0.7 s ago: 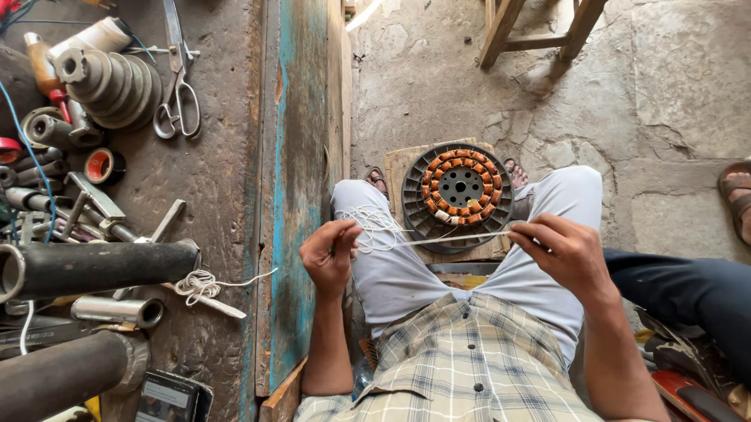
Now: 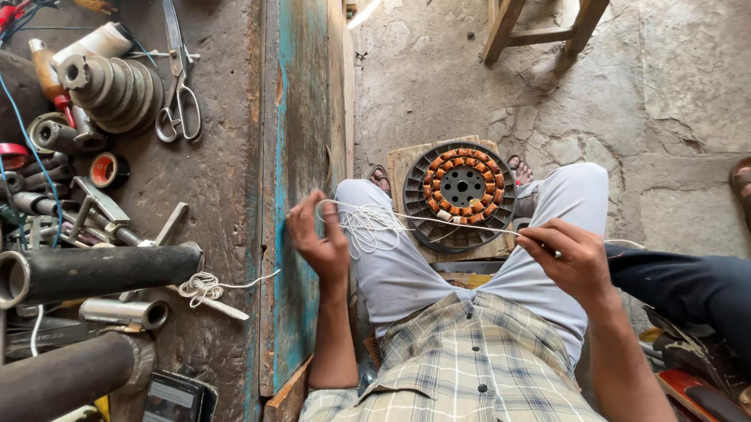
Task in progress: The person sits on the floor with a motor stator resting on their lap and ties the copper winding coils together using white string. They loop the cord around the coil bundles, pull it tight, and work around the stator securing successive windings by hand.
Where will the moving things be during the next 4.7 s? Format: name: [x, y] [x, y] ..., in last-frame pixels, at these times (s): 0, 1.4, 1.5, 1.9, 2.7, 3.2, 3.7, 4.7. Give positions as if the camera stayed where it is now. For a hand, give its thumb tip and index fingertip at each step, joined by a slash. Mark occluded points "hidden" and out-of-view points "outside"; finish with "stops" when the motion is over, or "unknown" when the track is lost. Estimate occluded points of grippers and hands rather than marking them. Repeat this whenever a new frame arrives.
length of white string: [475, 227] [632, 196] [651, 193] [481, 251] [501, 246] [501, 250] [512, 237] [514, 214]
left hand: [331, 203]/[328, 197] [449, 315]/[433, 311] [455, 309]/[445, 304] [460, 254]/[462, 238] [465, 252]/[461, 239] [461, 247]/[456, 241] [474, 252]/[468, 245] [477, 251]/[469, 243]
right hand: [515, 241]/[519, 233] [653, 187]/[648, 184] [681, 182]/[671, 180] [491, 249]/[484, 238] [508, 249]/[511, 240] [505, 250]/[514, 247] [515, 238]/[525, 236] [509, 210]/[511, 206]

